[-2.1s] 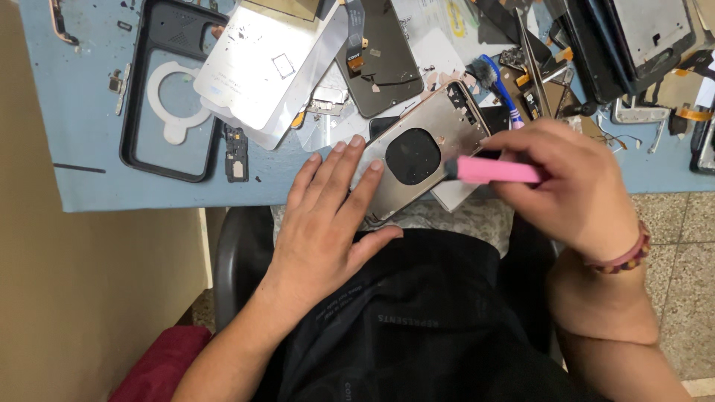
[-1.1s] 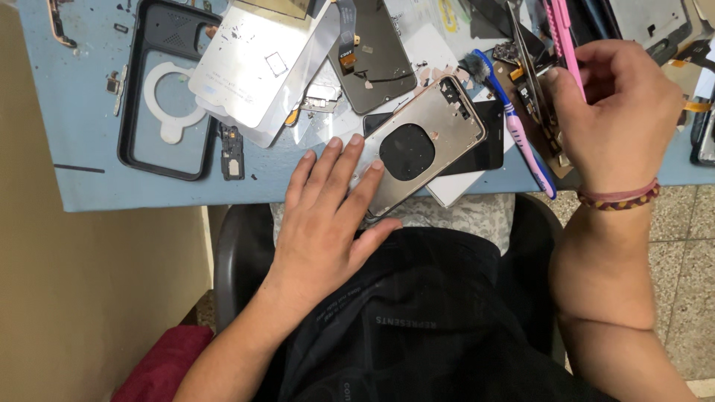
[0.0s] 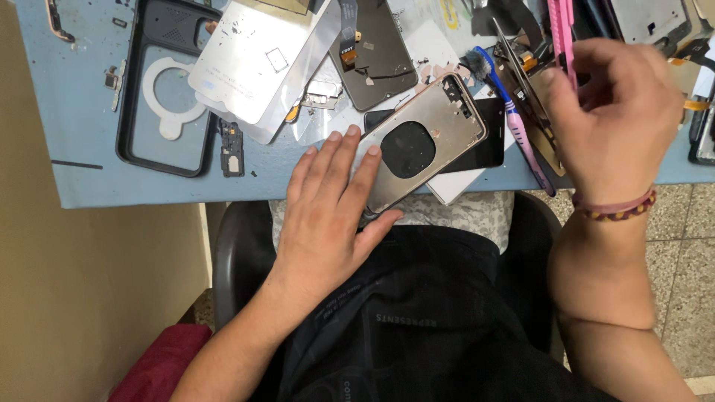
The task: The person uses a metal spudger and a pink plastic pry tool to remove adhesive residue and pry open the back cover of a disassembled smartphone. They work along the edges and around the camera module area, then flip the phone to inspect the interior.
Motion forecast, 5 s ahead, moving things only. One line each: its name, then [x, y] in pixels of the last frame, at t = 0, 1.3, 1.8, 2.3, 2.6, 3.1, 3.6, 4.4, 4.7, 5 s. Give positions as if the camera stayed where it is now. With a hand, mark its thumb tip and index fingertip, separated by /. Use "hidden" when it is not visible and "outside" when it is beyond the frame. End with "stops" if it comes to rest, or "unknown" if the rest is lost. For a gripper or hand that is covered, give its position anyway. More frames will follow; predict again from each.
pink utility knife: [562, 36] [566, 59] stops
rose-gold metal phone frame: [408, 148] [415, 155] [417, 152] [416, 153] [411, 151] [410, 151] [408, 154] [442, 147] [461, 143] [493, 126]
black smartphone: [408, 150] [413, 156] [415, 153] [415, 154] [411, 153] [410, 153] [408, 154] [440, 148] stops
left hand: [395, 218]/[374, 148] [395, 217]/[376, 136] [399, 221]/[371, 134] [397, 220]/[370, 133] [394, 217]/[365, 132] [390, 215]/[366, 129] [387, 216]/[368, 129] [383, 220]/[365, 134] [391, 218]/[347, 129] [401, 225]/[346, 130]
right hand: [555, 83]/[573, 69] [524, 119]/[489, 130] [533, 136]/[485, 126] [534, 128]/[482, 117] [518, 130]/[484, 123] [490, 147]/[499, 109] [493, 156]/[491, 126] [542, 139]/[548, 120] [558, 134]/[568, 115] [588, 120]/[587, 107]

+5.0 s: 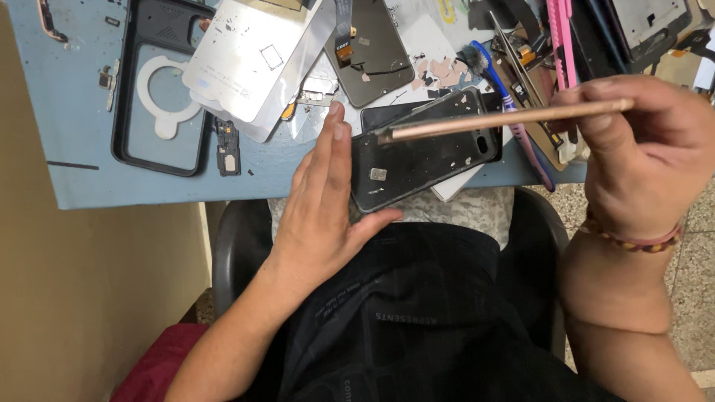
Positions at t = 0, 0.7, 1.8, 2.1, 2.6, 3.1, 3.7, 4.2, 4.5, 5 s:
rose-gold metal phone frame: [492, 119] [410, 159] [410, 155] stops
left hand: [400, 221]/[340, 125] [394, 223]/[338, 129] [420, 217]/[412, 149] [439, 218]/[431, 131] [434, 221]/[436, 135] [428, 217]/[438, 138] [426, 213]/[438, 136] stops
right hand: [589, 112]/[588, 99] [479, 123]/[470, 92] [552, 126]/[563, 94] [534, 146]/[545, 117] [511, 149]/[518, 119] [454, 133]/[463, 104] [485, 108]/[487, 91] [487, 114]/[480, 96] [480, 118]/[480, 95] [470, 118]/[490, 109]

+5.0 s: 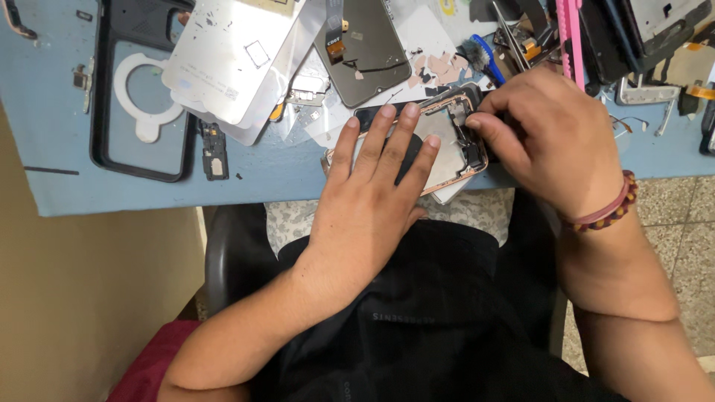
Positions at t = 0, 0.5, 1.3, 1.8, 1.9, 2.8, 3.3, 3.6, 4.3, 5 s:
metal tweezers: [515, 47] [515, 47] [515, 47] [515, 47] [515, 47] [515, 47] [515, 47] [515, 47] [519, 64] [645, 47]
left hand: [421, 216]/[435, 138] [421, 216]/[435, 138] [422, 217]/[434, 137] [422, 217]/[435, 137] [424, 223]/[435, 139] [440, 206]/[433, 139] [437, 200]/[435, 138] stops
right hand: [471, 121]/[492, 112] [490, 110]/[509, 106] [474, 137]/[485, 107] [465, 175]/[464, 145] [466, 172]/[463, 148] [555, 122]/[564, 105] [524, 163]/[539, 129] [523, 164]/[535, 132] [526, 97]/[540, 81] [593, 95]/[603, 91]

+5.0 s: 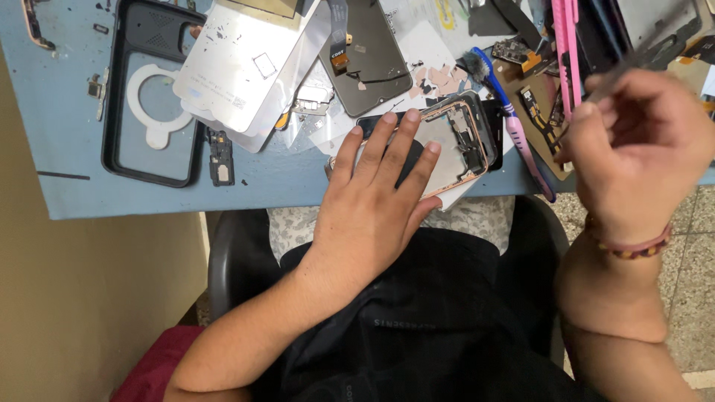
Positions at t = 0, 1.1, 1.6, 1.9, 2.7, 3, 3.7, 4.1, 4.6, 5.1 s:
metal tweezers: [631, 61] [504, 136] [501, 137] [496, 124] [499, 115] [499, 133] [511, 148] [488, 167] stops
left hand: [439, 205]/[434, 147] [418, 212]/[404, 139] [406, 209]/[404, 140] [400, 200]/[404, 139] [400, 197]/[403, 138] [410, 211]/[404, 141] [410, 212]/[404, 140] [401, 220]/[395, 149] [369, 221]/[376, 140] [390, 225]/[373, 145]
right hand: [585, 106]/[595, 102] [470, 138]/[486, 131] [467, 138]/[482, 128] [469, 130]/[482, 114] [461, 124]/[477, 109] [464, 137]/[477, 126] [472, 142]/[500, 132] [451, 159]/[475, 150] [448, 160]/[470, 156] [447, 159]/[469, 154]

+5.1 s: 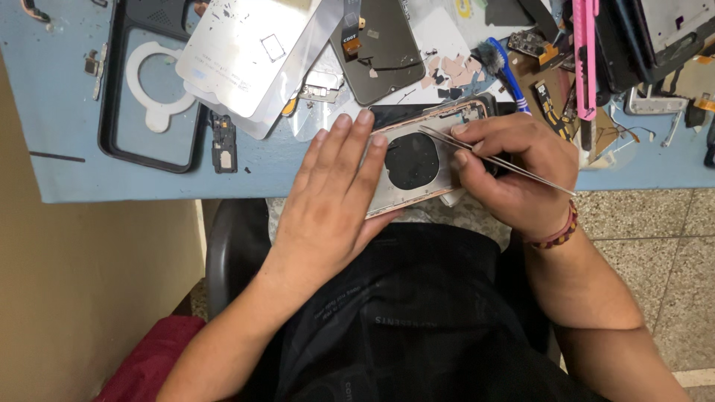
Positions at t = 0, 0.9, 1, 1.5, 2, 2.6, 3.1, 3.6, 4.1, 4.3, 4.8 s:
metal tweezers: [498, 161] [469, 177] [477, 174] [536, 127] [549, 140] [550, 160] [557, 169] [510, 186] [503, 193] [502, 192] [506, 186]
left hand: [395, 219]/[381, 135] [396, 225]/[369, 150] [397, 224]/[369, 150] [397, 223]/[370, 149] [410, 242]/[387, 161] [437, 125]/[468, 83] [413, 107]/[451, 68] [382, 189]/[372, 151] [392, 229]/[367, 163] [391, 226]/[368, 164] [393, 223]/[369, 163]
right hand: [457, 152]/[481, 147] [430, 172]/[449, 168] [436, 169]/[456, 165] [490, 109]/[512, 109] [501, 119]/[528, 118] [502, 141]/[531, 146] [510, 157]/[541, 152] [467, 179]/[490, 173] [461, 186]/[481, 182] [460, 184]/[482, 181] [465, 177]/[484, 178]

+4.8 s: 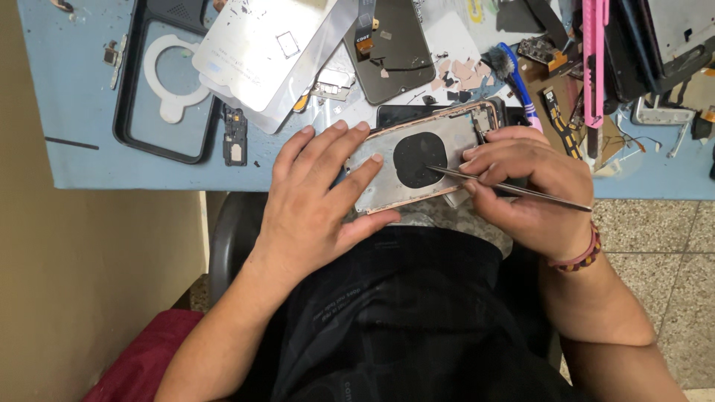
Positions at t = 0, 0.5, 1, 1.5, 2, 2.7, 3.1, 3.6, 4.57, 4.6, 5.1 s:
metal tweezers: [509, 189] [510, 187] [537, 202] [474, 214] [426, 198] [445, 181] [480, 110] [487, 93] [492, 198] [492, 199] [483, 197]
right hand: [469, 179]/[489, 180] [468, 182]/[491, 180] [491, 186]/[508, 180] [455, 190]/[449, 167] [429, 193]/[415, 160] [426, 189]/[429, 158] [468, 120]/[484, 97] [459, 91]/[474, 90] [482, 203]/[477, 182] [484, 202]/[479, 181] [478, 203]/[471, 182]

